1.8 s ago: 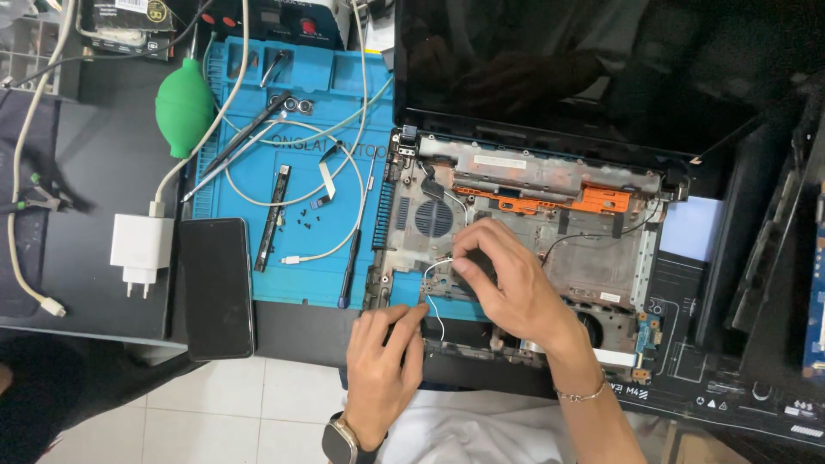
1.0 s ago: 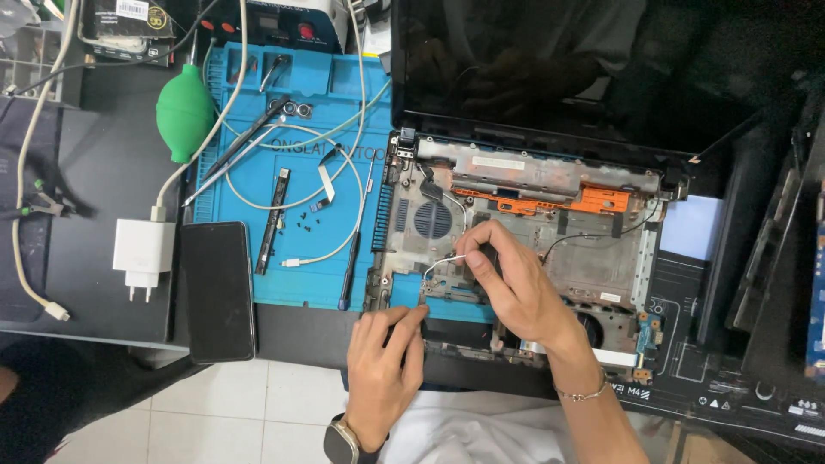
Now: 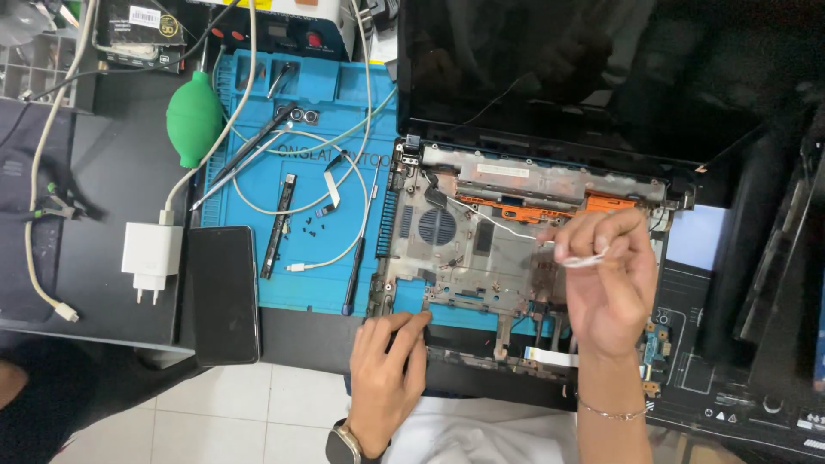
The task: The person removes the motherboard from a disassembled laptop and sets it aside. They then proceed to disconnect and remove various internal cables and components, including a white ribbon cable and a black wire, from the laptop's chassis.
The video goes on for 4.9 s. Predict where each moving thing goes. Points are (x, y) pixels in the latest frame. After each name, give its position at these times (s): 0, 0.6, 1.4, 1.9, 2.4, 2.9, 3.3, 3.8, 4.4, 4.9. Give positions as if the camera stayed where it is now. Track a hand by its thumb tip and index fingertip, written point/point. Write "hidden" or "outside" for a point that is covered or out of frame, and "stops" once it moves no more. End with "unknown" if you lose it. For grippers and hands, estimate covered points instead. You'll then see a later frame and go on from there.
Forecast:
thin white antenna wire: (557, 250) (520, 276) (523, 285) (516, 284) (501, 286) (487, 277) (487, 279) (488, 279) (484, 284) (483, 285)
left hand: (419, 338)/(426, 314) (432, 330)/(426, 292) (465, 231)/(472, 201) (466, 219)/(481, 188) (425, 203)/(419, 190) (412, 196)/(408, 196) (416, 193)/(409, 198) (417, 189)/(415, 193) (405, 192)/(401, 193) (387, 195)/(383, 194)
right hand: (610, 240)/(599, 255) (520, 274)/(515, 284) (532, 282)/(514, 292) (525, 274)/(508, 289) (507, 287)/(498, 297) (497, 264)/(487, 278) (499, 270)/(488, 281) (499, 271)/(489, 282) (497, 273)/(489, 283) (493, 276)/(493, 283)

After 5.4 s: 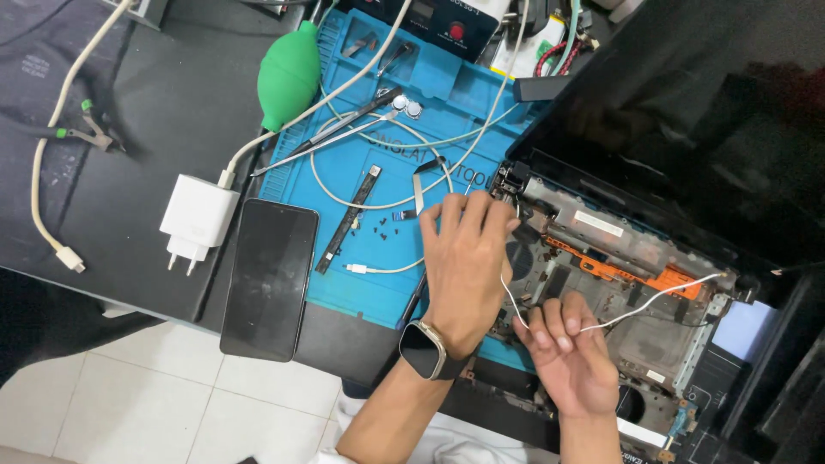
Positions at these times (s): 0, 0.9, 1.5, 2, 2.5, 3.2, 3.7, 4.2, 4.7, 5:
thin white antenna wire: (567, 331) (585, 333) (585, 332) (592, 335) (544, 238) (552, 256) (548, 271) (533, 277) (541, 285) (525, 281)
left hand: (511, 223)/(510, 219) (495, 224)/(498, 215) (498, 217)/(492, 212) (496, 212)/(494, 210) (504, 217)/(501, 212) (507, 218)/(503, 213) (514, 224)/(509, 222) (524, 228)/(519, 223) (537, 230)/(531, 221) (535, 228)/(531, 218)
right hand: (587, 329)/(574, 331) (588, 328)/(578, 328) (581, 326)/(574, 328) (595, 326)/(572, 324) (515, 235)/(520, 211) (519, 225)/(524, 208) (532, 213)/(543, 210) (534, 212)/(547, 221) (547, 215)/(562, 218) (536, 213)/(557, 193)

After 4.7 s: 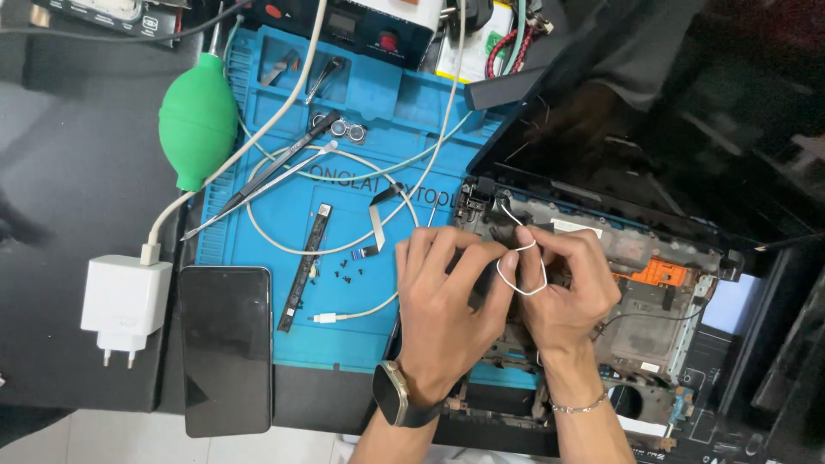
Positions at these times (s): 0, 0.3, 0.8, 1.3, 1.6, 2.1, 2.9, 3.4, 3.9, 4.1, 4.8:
thin white antenna wire: (523, 291) (506, 291) (486, 300) (428, 338) (340, 361) (512, 354) (553, 366) (586, 370) (633, 374) (650, 378) (484, 313)
left hand: (510, 259)/(503, 252) (509, 261)/(503, 255) (486, 255)/(480, 249) (445, 293)/(460, 275) (231, 456)/(337, 355) (310, 286)/(312, 258) (476, 208)/(505, 181) (478, 205)/(501, 179) (517, 212)/(523, 198) (524, 217)/(544, 183) (455, 166)/(450, 160)
right hand: (520, 230)/(536, 232) (508, 229)/(527, 207) (526, 221)/(538, 215) (511, 232)/(533, 222) (512, 229)/(531, 222) (528, 229)/(529, 210) (517, 250)/(530, 239) (532, 229)/(537, 236) (580, 214)/(556, 199) (589, 227)/(559, 199) (637, 236)/(597, 233)

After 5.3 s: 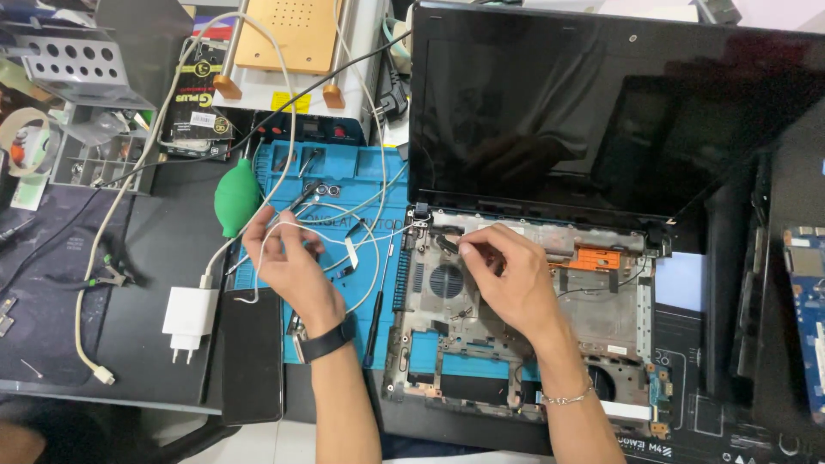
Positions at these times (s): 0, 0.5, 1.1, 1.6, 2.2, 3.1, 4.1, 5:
thin white antenna wire: (290, 226) (436, 319) stops
black-handled screwdriver: (379, 309) (379, 309) (370, 312) (326, 328) (390, 219) (395, 213) (396, 209) (417, 213)
left hand: (286, 215)/(272, 209) (336, 318)/(330, 323) (370, 339)/(353, 334) (269, 352)/(272, 328) (369, 227)/(366, 224) (384, 213)/(375, 212) (384, 211)/(375, 209) (390, 222)/(399, 214)
right hand: (465, 246)/(466, 243) (460, 293)/(461, 270) (476, 346)/(472, 321) (473, 349)/(467, 320) (474, 348)/(467, 322) (475, 342)/(467, 320) stops

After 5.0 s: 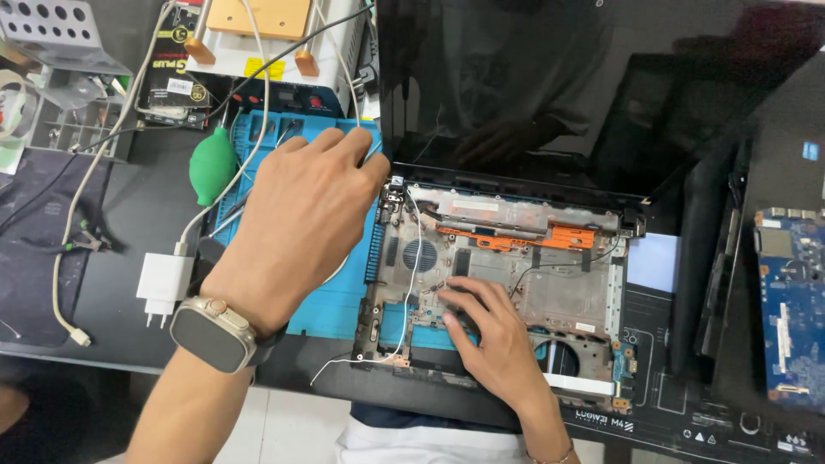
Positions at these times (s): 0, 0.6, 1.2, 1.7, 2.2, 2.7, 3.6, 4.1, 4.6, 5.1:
black-handled screwdriver: (384, 184) (393, 179) (397, 181) (401, 183) (406, 184) (411, 185) (411, 181) (435, 177) (416, 154) (385, 176)
left hand: (353, 191)/(362, 184) (379, 153)/(369, 162) (390, 152)/(368, 156) (390, 169)/(380, 149) (401, 162)/(382, 158) (400, 183)/(397, 167) (413, 168)/(392, 166) (417, 156)/(429, 148) (413, 160)/(414, 122) (353, 185)/(370, 154)

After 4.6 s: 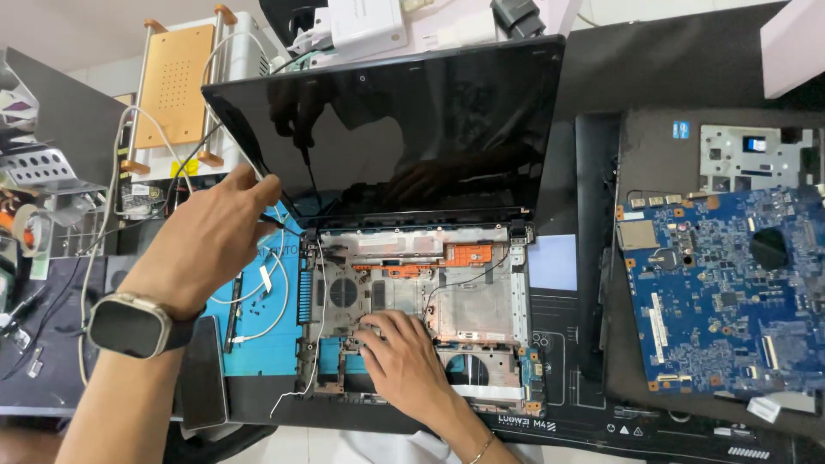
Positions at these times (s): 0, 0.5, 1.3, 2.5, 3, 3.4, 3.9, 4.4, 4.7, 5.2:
black-handled screwdriver: (273, 222) (248, 246) (185, 308) (281, 356) (280, 354) (338, 363) (367, 376) (365, 383) (303, 370) (246, 330)
left hand: (270, 228)/(265, 196) (221, 260)/(232, 232) (172, 320)/(169, 316) (258, 359)/(257, 357) (257, 359)/(254, 355) (320, 369)/(320, 341) (341, 367)/(348, 340) (346, 376)/(345, 357) (289, 352)/(279, 344) (232, 328)/(224, 320)
right hand: (364, 352)/(362, 339) (360, 352)/(358, 340) (352, 362)/(348, 341) (367, 350)/(369, 328) (379, 344)/(381, 335) (372, 350)/(373, 340) (375, 344)/(378, 344) (369, 348)/(373, 358) (356, 359)/(364, 354) (358, 357)/(358, 329)

